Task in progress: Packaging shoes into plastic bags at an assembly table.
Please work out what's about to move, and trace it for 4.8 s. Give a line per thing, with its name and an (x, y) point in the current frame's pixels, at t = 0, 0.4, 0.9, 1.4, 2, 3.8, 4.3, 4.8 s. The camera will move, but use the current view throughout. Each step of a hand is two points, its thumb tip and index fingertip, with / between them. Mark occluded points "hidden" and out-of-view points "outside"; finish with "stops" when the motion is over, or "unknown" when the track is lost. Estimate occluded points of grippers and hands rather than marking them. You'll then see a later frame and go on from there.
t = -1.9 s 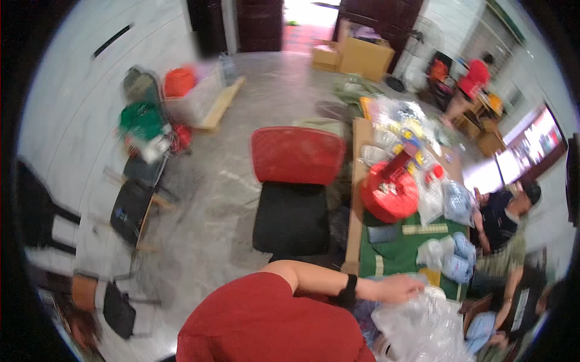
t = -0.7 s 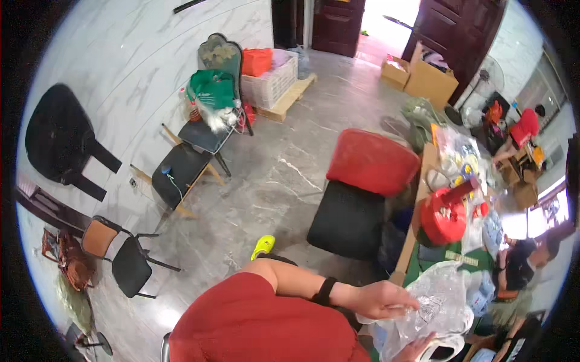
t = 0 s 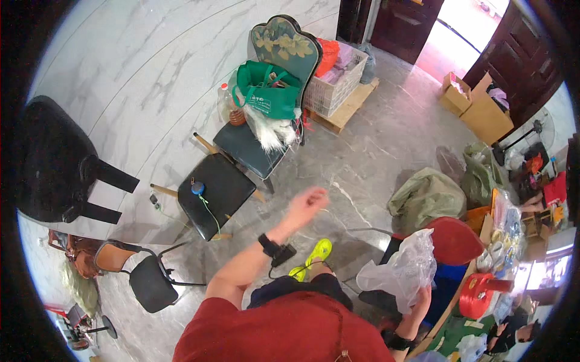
clear plastic shoe bag: (401, 270) (388, 210) (351, 190) (345, 190) (344, 219) outside outside outside
bundle of white plastic ties: (263, 129) (263, 129) (263, 129) (260, 134) (258, 141) hidden outside hidden
left hand: (324, 203)/(323, 193) (264, 142)/(255, 144) (256, 129)/(247, 132) (251, 129)/(249, 133) (252, 140)/(253, 142) unknown
right hand: (421, 286)/(423, 272) (409, 220)/(410, 212) (370, 196)/(370, 196) (357, 194)/(364, 196) (354, 232)/(363, 232) outside outside outside

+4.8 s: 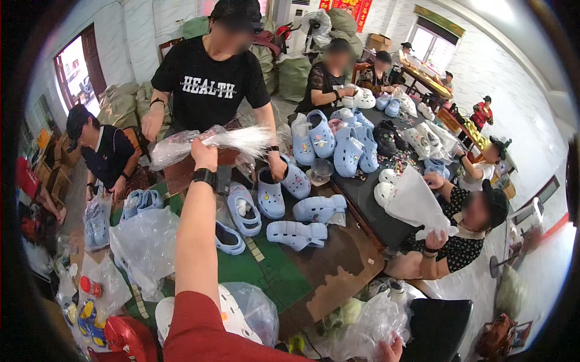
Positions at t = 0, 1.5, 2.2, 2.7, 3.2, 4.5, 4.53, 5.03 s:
clear plastic shoe bag: (372, 328) (303, 328) (272, 357) outside outside (215, 361) stops
bundle of white plastic ties: (216, 143) (155, 266) stops
left hand: (186, 136)/(182, 134) (100, 283)/(101, 265) outside outside outside outside/(174, 354) stops
right hand: (380, 339)/(388, 329) (329, 343)/(328, 324) outside/(307, 338) outside outside/(240, 345) (274, 354)/(268, 336) (275, 354)/(268, 336) (240, 283)/(239, 258)

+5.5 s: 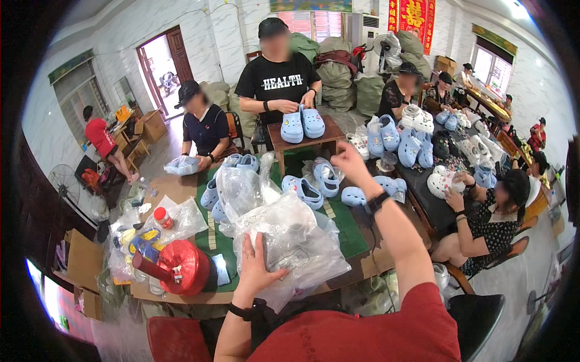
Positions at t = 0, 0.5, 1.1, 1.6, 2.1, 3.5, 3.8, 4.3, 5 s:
clear plastic shoe bag: (290, 249) (286, 248) (289, 247) (287, 248) (286, 250) (288, 229) (285, 230) (285, 229) (272, 225)
left hand: (286, 273)/(257, 233) (282, 274)/(252, 235) (286, 271)/(256, 234) (285, 271)/(256, 233) (286, 273)/(256, 231) (261, 269)/(258, 261) (272, 270)/(264, 259) (261, 259)/(259, 256) (251, 254)/(251, 252)
right hand: (332, 160)/(338, 144) (311, 166)/(318, 148) (328, 238)/(324, 225) (332, 258)/(330, 243) (333, 257)/(337, 250) (353, 230)/(342, 220) (348, 236)/(336, 226) (323, 251)/(321, 246) (301, 251)/(306, 236)

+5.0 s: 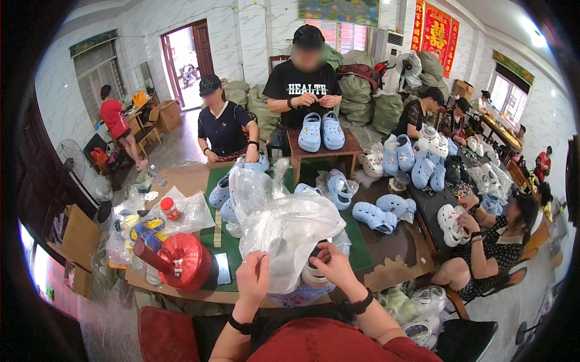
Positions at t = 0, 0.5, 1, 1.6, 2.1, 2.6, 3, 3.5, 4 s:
left hand: (265, 258)/(265, 256) (275, 264)/(273, 261) (281, 262)/(280, 261) (279, 266)/(278, 264) (278, 266)/(277, 264) (273, 266)/(271, 265) (282, 269)/(281, 267) (280, 271)/(280, 269) (280, 273)/(274, 275)
right hand: (313, 260)/(320, 246) (330, 272)/(323, 260) (422, 282)/(399, 298) (398, 312)/(383, 321) (383, 323)/(374, 323) (382, 349)/(374, 339) (333, 241)/(334, 247) (351, 174)/(351, 157) (324, 143)/(325, 130)

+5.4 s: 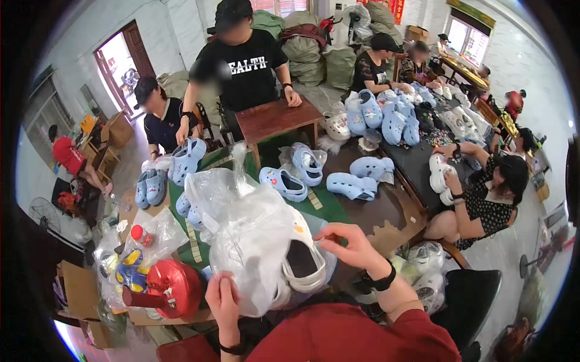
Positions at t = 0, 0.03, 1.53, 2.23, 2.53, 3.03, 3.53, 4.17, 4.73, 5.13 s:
clear plastic shoe bag: (251, 243) (245, 237) (233, 234) (252, 244) (241, 247) (247, 250) (248, 250) (263, 229) (256, 223) (252, 232)
pair of white clogs with charms: (288, 253) (288, 253) (313, 255) (319, 296) (308, 296) (305, 292) (306, 285) (280, 280) (272, 278) (277, 272)
left hand: (228, 281)/(235, 278) (225, 278)/(232, 276) (224, 269)/(225, 259) (272, 262)/(275, 244) (256, 264)/(264, 249) (254, 269)/(261, 254) (271, 282)/(280, 269) (242, 261)/(235, 249) (233, 272)/(224, 263) (239, 274)/(229, 267)
right hand: (324, 244)/(318, 236) (322, 246)/(316, 236) (326, 261)/(337, 259) (354, 299)/(352, 290) (339, 296)/(334, 288) (332, 295)/(336, 290) (325, 295)/(335, 290) (285, 287)/(299, 284) (308, 283)/(301, 269) (304, 228)/(297, 222)

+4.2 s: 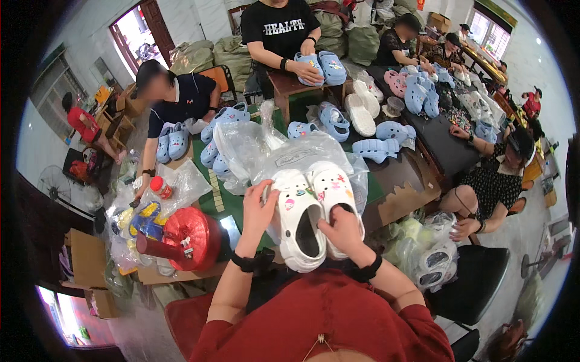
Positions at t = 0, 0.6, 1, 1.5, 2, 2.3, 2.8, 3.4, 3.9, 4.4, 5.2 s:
clear plastic shoe bag: (302, 161) (291, 161) (287, 169) (294, 166) (296, 162) (305, 156) (308, 162) (307, 164) (305, 167) (304, 163) (308, 162)
pair of white clogs with charms: (315, 213) (310, 208) (310, 210) (319, 204) (317, 208) (321, 208) (324, 210) (328, 212) (325, 211) (323, 213) (327, 209)
left hand: (277, 193)/(270, 181) (263, 210)/(255, 201) (270, 212)/(259, 205) (276, 206)/(267, 200) (265, 208)/(264, 206) (266, 208)/(264, 206) (270, 213)/(267, 210) (276, 214)/(276, 208) (273, 223)/(275, 222) (274, 227)/(276, 227) (280, 230)/(278, 223)
right hand: (319, 221)/(332, 220) (346, 213)/(338, 202) (338, 169)/(331, 163) (349, 164)/(346, 162) (354, 165)/(352, 161) (362, 162)/(352, 155) (363, 172)/(362, 171) (370, 178)/(367, 172) (368, 188)/(367, 180) (367, 191)/(366, 184) (368, 190)/(367, 188)

